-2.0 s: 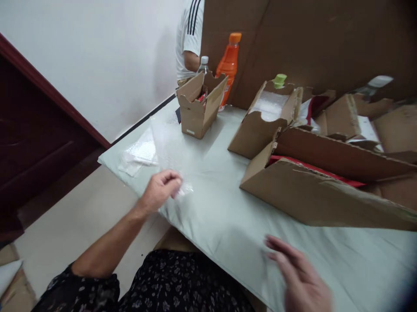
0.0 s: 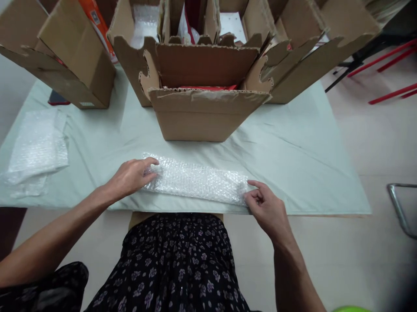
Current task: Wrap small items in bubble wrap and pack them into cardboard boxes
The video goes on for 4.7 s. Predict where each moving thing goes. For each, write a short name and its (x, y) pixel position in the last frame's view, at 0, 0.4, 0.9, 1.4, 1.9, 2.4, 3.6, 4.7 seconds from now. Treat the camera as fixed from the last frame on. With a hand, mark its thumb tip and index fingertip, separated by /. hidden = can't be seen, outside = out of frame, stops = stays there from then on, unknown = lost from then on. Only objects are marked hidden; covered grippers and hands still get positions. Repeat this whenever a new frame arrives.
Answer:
long bubble wrap sheet: (199, 182) (201, 181) (199, 178) (198, 179) (191, 182) (173, 180) (133, 156) (139, 159)
left hand: (154, 173)/(157, 164) (163, 160)/(168, 153) (173, 179)/(181, 167) (158, 175)/(163, 164) (146, 169)/(143, 170) (129, 147)/(131, 123) (139, 177)/(142, 165) (139, 172)/(137, 162)
right hand: (246, 192)/(245, 182) (250, 203)/(247, 193) (239, 194)/(237, 187) (244, 195)/(239, 192) (235, 186)/(238, 191) (207, 202)/(206, 181) (153, 172)/(159, 146) (156, 180)/(149, 174)

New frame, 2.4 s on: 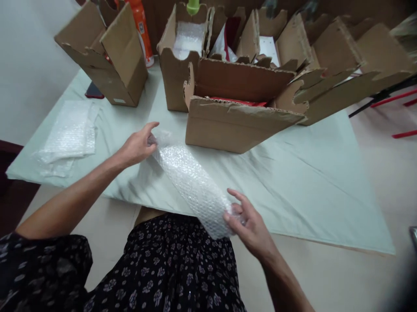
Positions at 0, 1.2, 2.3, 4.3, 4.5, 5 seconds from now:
cardboard box with red snack bags: (233, 109) (233, 109) (233, 109) (240, 116) (239, 125) (240, 126)
long bubble wrap sheet: (194, 184) (164, 156) (167, 159) (249, 62) (211, 88) (201, 113)
left hand: (153, 145)/(158, 124) (158, 176)/(162, 164) (158, 171)/(158, 161) (196, 117)/(205, 117) (193, 122)/(205, 120) (191, 123)/(203, 114)
right hand: (224, 211)/(223, 190) (175, 173)/(182, 149) (174, 181)/(168, 175) (273, 52)/(265, 46) (220, 87)/(218, 92) (213, 107)/(202, 112)

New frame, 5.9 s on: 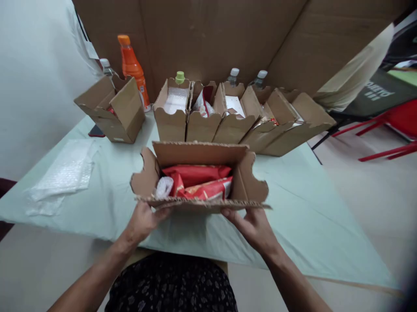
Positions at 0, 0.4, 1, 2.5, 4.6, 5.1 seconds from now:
cardboard box with red snack bags: (199, 182) (221, 189) (125, 154) (143, 115) stops
cardboard box with white label and mixed snack packets: (114, 109) (114, 109) (114, 109) (114, 109) (166, 167) (214, 150)
long bubble wrap sheet: (164, 187) (173, 192) hidden hidden hidden hidden
left hand: (174, 200)/(172, 199) (186, 213)/(184, 205) (130, 190)/(102, 175) (157, 152)/(145, 133) (104, 163)/(119, 158) (119, 174)/(117, 162)
right hand: (222, 203)/(223, 194) (243, 215)/(246, 201) (147, 144)/(148, 127) (161, 164)/(157, 158) unknown

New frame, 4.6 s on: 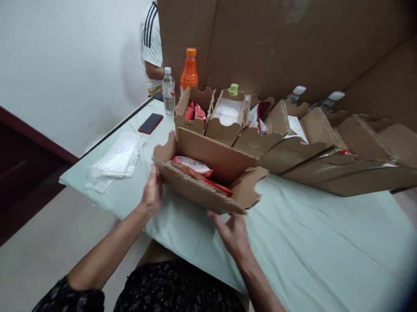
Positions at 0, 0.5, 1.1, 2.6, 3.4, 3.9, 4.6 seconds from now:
cardboard box with white label and mixed snack packets: (205, 178) (265, 172) (263, 171) (253, 168) stops
bubble wrap sheet: (119, 158) (119, 158) (116, 161) (226, 252) (221, 240) (220, 240) (213, 241)
left hand: (155, 161)/(166, 159) (161, 173)/(161, 161) (109, 151)/(109, 153) (195, 237)/(199, 239) (187, 226)/(186, 220) (186, 223)/(186, 225) (204, 267)/(215, 241)

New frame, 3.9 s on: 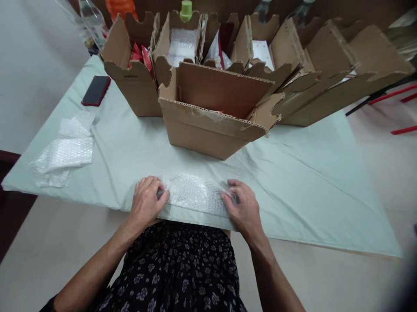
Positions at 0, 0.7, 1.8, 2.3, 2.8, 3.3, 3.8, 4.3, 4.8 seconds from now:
bubble wrap sheet: (195, 193) (184, 196) (184, 188) (185, 183) (194, 201) (324, 110) (228, 118) stops
left hand: (162, 189)/(162, 190) (175, 220)/(185, 196) (170, 199)/(174, 195) (167, 192)/(167, 181) (189, 206)/(194, 189) (183, 122)/(197, 99) (185, 126)/(197, 125) (183, 128)/(193, 115) (188, 135)/(179, 118)
right hand: (223, 192)/(226, 196) (201, 222)/(193, 213) (191, 199)/(187, 196) (189, 195)/(184, 189) (193, 206)/(196, 184) (323, 109)/(326, 94) (238, 122)/(238, 122) unknown

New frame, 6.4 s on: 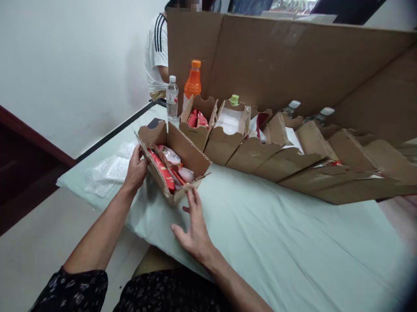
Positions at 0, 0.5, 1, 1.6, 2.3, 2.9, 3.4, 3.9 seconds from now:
cardboard box with white label and mixed snack packets: (171, 165) (165, 151) (160, 140) (172, 117) (168, 121) stops
bubble wrap sheet: (186, 174) (176, 162) (168, 149) hidden hidden hidden hidden hidden
left hand: (152, 160)/(151, 148) (160, 179)/(155, 168) (155, 167)/(151, 155) (163, 134)/(164, 128) (170, 197)/(170, 182) (161, 214)/(162, 197) (161, 215)/(161, 197) (158, 221)/(159, 204)
right hand: (172, 224)/(186, 191) (178, 201)/(174, 196) unknown

